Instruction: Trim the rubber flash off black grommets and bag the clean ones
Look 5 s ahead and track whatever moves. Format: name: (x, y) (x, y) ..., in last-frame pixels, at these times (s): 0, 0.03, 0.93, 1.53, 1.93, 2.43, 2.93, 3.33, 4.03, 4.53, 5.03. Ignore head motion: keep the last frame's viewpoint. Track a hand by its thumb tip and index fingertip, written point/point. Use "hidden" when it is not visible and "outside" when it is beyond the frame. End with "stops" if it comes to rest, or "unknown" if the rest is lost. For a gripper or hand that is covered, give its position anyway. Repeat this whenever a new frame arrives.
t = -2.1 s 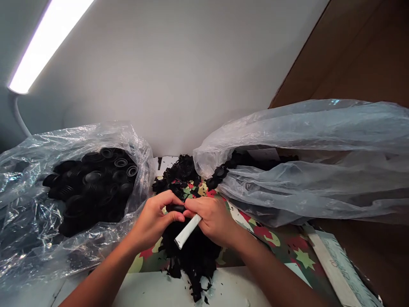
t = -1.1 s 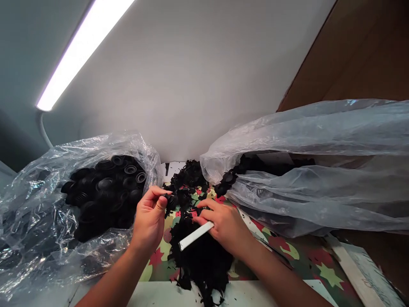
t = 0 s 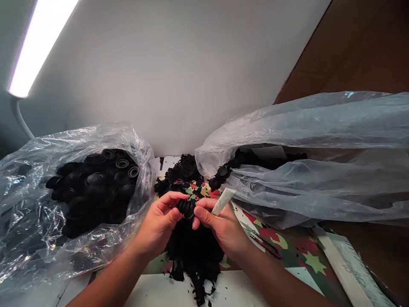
white-handled trimming tool: (221, 203) (221, 203) (208, 202) (207, 206) (186, 226) (204, 204) (221, 207) (231, 231) (198, 239) (188, 253) (205, 234)
black ribbed rubber grommet: hidden hidden hidden hidden hidden (178, 204) (183, 209) (182, 210) (179, 215) (174, 208) (179, 211)
left hand: (182, 210)/(186, 199) (182, 210)/(186, 199) (93, 175)/(95, 166) (95, 173)/(99, 166) (110, 174)/(116, 171) (168, 195)/(170, 201) (190, 213)/(183, 198) (188, 212)/(184, 206) (185, 218)/(185, 216) (174, 198)/(167, 199) (184, 211)/(182, 211)
right hand: (192, 206)/(194, 226) (192, 206)/(195, 226) (202, 196)/(197, 197) (198, 201)/(194, 202) (188, 222)/(177, 221) (187, 205)/(191, 211) (205, 201)/(196, 213) (211, 202)/(198, 210) (186, 216)/(195, 232) (182, 224)/(189, 241) (191, 210)/(182, 212)

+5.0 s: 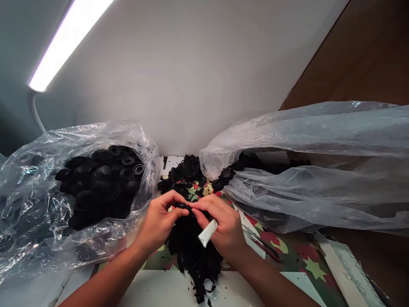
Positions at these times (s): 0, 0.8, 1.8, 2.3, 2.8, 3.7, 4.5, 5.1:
white-handled trimming tool: (209, 231) (216, 206) (213, 211) (200, 239) (198, 230) (195, 217) (179, 260) (215, 202)
black ribbed rubber grommet: (183, 208) (187, 209) (189, 208) (184, 212) (191, 211) (186, 210) (165, 195) (188, 205)
left hand: (188, 209)/(186, 208) (189, 207)/(184, 202) (191, 211)/(188, 205) (186, 213)/(190, 212) (190, 211)/(196, 205) (184, 217)/(196, 208) (164, 185)/(166, 185) (188, 204)/(190, 191)
right hand: (195, 208)/(187, 209) (194, 204)/(195, 218) (197, 207)/(198, 210) (199, 210)/(191, 216) unknown

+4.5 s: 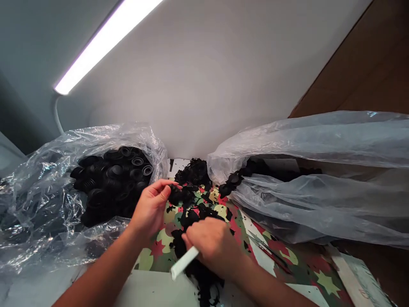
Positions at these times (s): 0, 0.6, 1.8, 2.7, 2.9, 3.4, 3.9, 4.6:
white-handled trimming tool: (186, 260) (224, 205) (226, 201) (228, 195) (218, 203) (203, 216) (193, 217) (198, 227)
black ribbed rubber grommet: (175, 194) (197, 206) hidden hidden hidden hidden hidden hidden
black ribbed rubber grommet: hidden hidden hidden (200, 202) (199, 203) (195, 205) (190, 206) (187, 208)
left hand: (175, 184)/(175, 185) (197, 205)/(198, 192) (107, 156)/(107, 152) (195, 208)/(197, 195) (201, 209)/(193, 197) (186, 211)/(199, 192) (187, 211)/(198, 210) (192, 212)/(194, 209)
right hand: (179, 238)/(188, 251) (199, 203)/(200, 220) (216, 202)/(213, 210) (210, 202)/(211, 208) (203, 207)/(207, 211) (203, 208)/(195, 200) (205, 209)/(196, 212) (197, 210)/(200, 224)

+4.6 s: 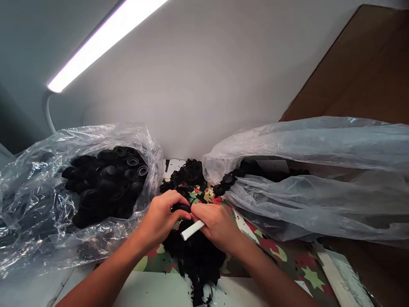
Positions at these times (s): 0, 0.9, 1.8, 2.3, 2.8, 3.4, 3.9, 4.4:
white-handled trimming tool: (194, 229) (215, 210) (225, 207) (216, 217) (196, 222) (203, 234) (192, 257) (220, 204)
black ribbed rubber grommet: (183, 209) (188, 203) (193, 203) (190, 207) (190, 210) (188, 209) (176, 194) (195, 205)
left hand: (188, 214)/(190, 210) (190, 203)/(186, 198) (195, 202)/(193, 192) (195, 210)/(193, 191) (187, 216)/(195, 192) (195, 215)/(195, 207) (177, 184)/(171, 184) (197, 207)/(193, 193)
right hand: (193, 211)/(196, 225) (199, 202)/(197, 214) (198, 205)/(199, 217) (203, 203)/(198, 204) (192, 209)/(192, 209) (191, 213)/(201, 227) (190, 224)/(193, 236) (201, 200)/(201, 218)

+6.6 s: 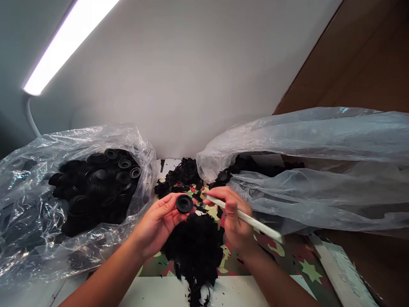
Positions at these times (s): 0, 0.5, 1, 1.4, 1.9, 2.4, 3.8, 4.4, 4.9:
white-handled trimming tool: (245, 217) (234, 230) (229, 236) (217, 240) (231, 220) (253, 221) (224, 258) (211, 261) (210, 251)
black ribbed rubber grommet: (184, 204) (185, 206) (183, 209) (188, 210) (186, 208) (190, 209) (194, 224) (192, 222) (187, 219)
left hand: (181, 198)/(188, 198) (190, 211)/(182, 199) (186, 211)/(182, 206) (186, 216)/(186, 212) (189, 216)/(183, 197) (188, 205)/(189, 204) (197, 232)/(191, 214) (193, 228)/(187, 213) (191, 225)/(184, 210)
right hand: (225, 197)/(205, 198) (201, 205)/(202, 210) (195, 212)/(195, 217) (205, 204)/(196, 204) (206, 200)/(206, 207) (229, 218)/(212, 219) (217, 247)/(201, 218) (202, 237)/(188, 223) (199, 234)/(184, 220)

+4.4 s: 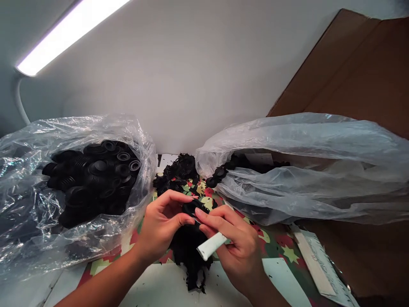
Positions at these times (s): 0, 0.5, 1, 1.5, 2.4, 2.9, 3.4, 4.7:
white-handled trimming tool: (213, 244) (212, 235) (208, 236) (208, 237) (207, 238) (244, 212) (242, 234) (243, 202)
pile of black rubber scraps: (190, 247) (190, 247) (190, 247) (190, 247) (190, 247) (190, 247) (190, 247) (206, 210)
left hand: (196, 215)/(190, 203) (194, 213)/(187, 200) (192, 212)/(186, 199) (194, 215)/(189, 200) (191, 216)/(188, 202) (193, 213)/(189, 200) (164, 198)/(180, 187) (204, 208)/(209, 206)
right hand: (204, 223)/(192, 211) (202, 221)/(188, 209) (201, 220)/(188, 209) (202, 220)/(191, 208) (199, 221)/(188, 211) (220, 204)/(211, 197) (245, 236)/(238, 230) (234, 186)/(215, 198)

